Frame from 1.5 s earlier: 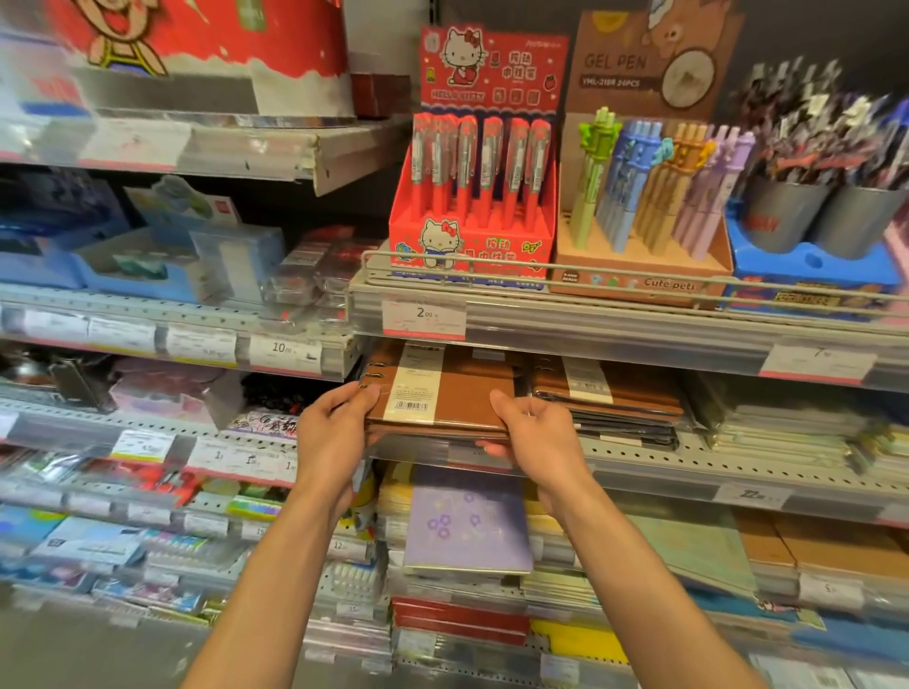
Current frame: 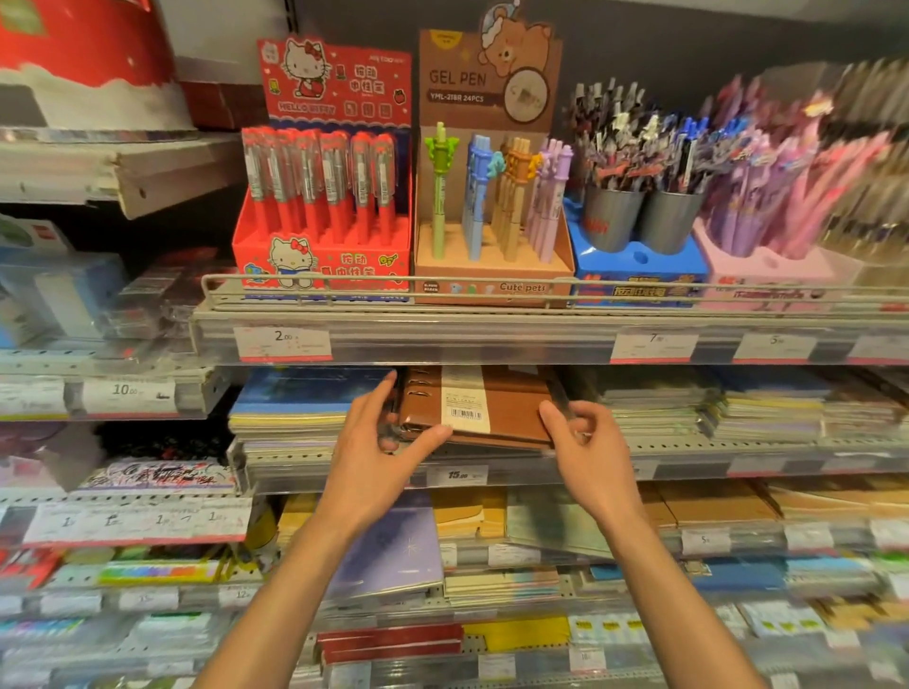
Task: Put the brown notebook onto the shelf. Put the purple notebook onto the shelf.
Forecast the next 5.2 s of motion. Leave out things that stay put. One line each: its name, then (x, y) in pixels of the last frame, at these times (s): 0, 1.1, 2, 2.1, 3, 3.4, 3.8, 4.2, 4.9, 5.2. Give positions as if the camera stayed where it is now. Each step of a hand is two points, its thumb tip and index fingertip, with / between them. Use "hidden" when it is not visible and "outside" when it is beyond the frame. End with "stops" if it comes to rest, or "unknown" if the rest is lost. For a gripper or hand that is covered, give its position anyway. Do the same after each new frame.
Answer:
brown notebook with paper band: (476, 402) (486, 384) stops
purple floral notebook: (391, 547) (391, 547) (391, 547) (391, 547) (380, 568) (388, 616) (438, 665) (401, 557) (332, 460) (326, 434)
left hand: (443, 425)/(395, 369) (457, 403)/(415, 376) (341, 521)/(333, 504) (325, 523)/(319, 506) (316, 548)/(304, 549) (315, 640)/(305, 639) outside (306, 598)/(294, 582) (217, 462)/(218, 439) (211, 480)/(209, 432)
right hand: (547, 401)/(567, 401) (529, 403)/(546, 371) (529, 505)/(526, 503) (496, 513)/(487, 520) (420, 545)/(429, 545) (442, 641)/(453, 634) outside (476, 590)/(491, 571) (386, 452)/(388, 450) (377, 415)/(385, 412)

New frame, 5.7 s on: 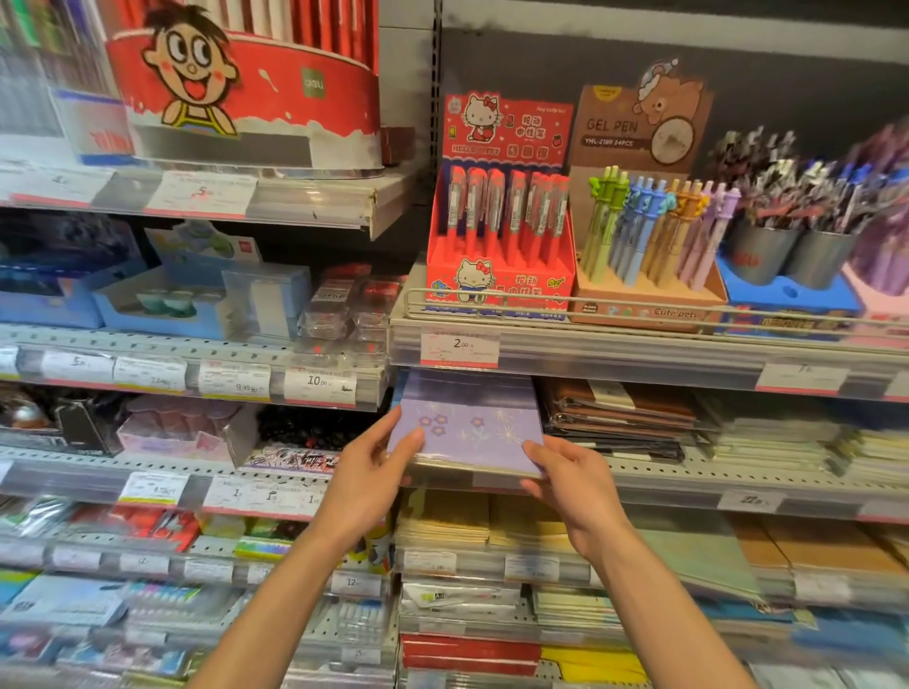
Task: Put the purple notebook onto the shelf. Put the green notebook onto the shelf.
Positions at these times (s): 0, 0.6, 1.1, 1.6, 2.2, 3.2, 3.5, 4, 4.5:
purple floral notebook: (469, 422) (465, 406) (464, 395) (461, 403) stops
green notebook with gold pattern: (690, 548) (690, 548) (690, 548) (690, 548) (690, 548) (693, 550) (719, 563) (830, 628) (908, 592)
left hand: (418, 432)/(402, 400) (431, 442)/(434, 421) (408, 448)/(418, 412) (439, 449)/(439, 426) (601, 535)/(609, 530) (635, 529)/(640, 537) (654, 548)/(652, 542) (757, 593)/(756, 578) (838, 539)/(837, 540)
right hand: (525, 444)/(527, 437) (501, 454)/(504, 430) (498, 427)/(498, 402) (532, 484)/(535, 450) (763, 574)/(762, 561) (749, 566)/(745, 558) (789, 596)/(789, 580) outside outside

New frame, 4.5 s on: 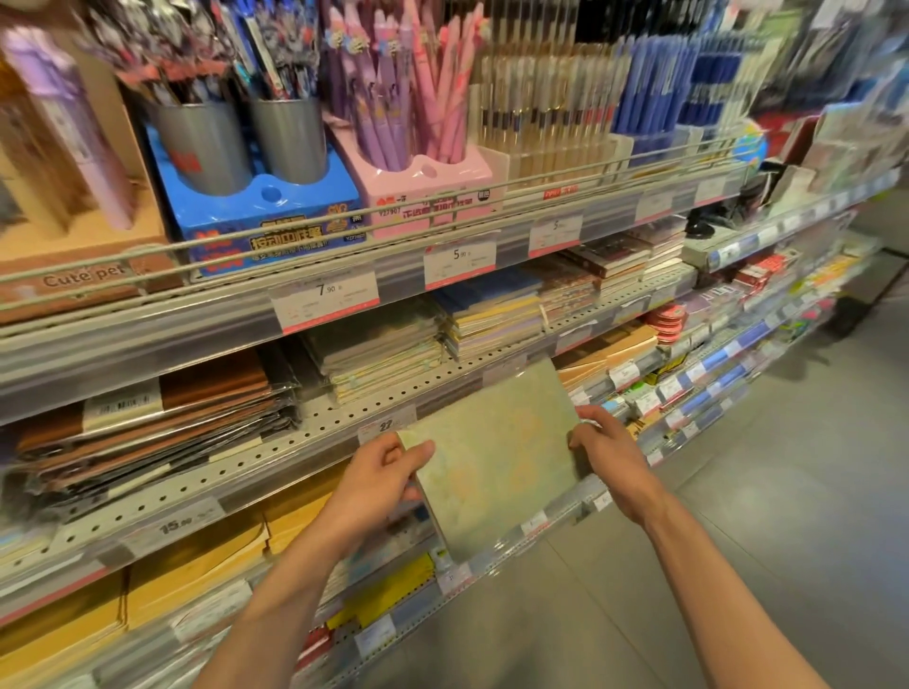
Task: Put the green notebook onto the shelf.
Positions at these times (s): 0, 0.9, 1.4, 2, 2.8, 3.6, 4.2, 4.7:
green notebook with gold pattern: (497, 456) (472, 451) (483, 420) (437, 361) (384, 338) (382, 330) stops
left hand: (430, 445)/(436, 442) (400, 408)/(405, 414) (423, 418)/(430, 412) (404, 390)/(394, 377) (364, 368)/(328, 329) (341, 350)/(340, 356) stops
right hand: (573, 438)/(562, 421) (510, 373)/(500, 373) (554, 342)/(582, 319) (486, 374)/(498, 342) (431, 333)/(437, 303) (416, 326)/(424, 303) (417, 325)/(426, 309) (410, 332)/(423, 321)

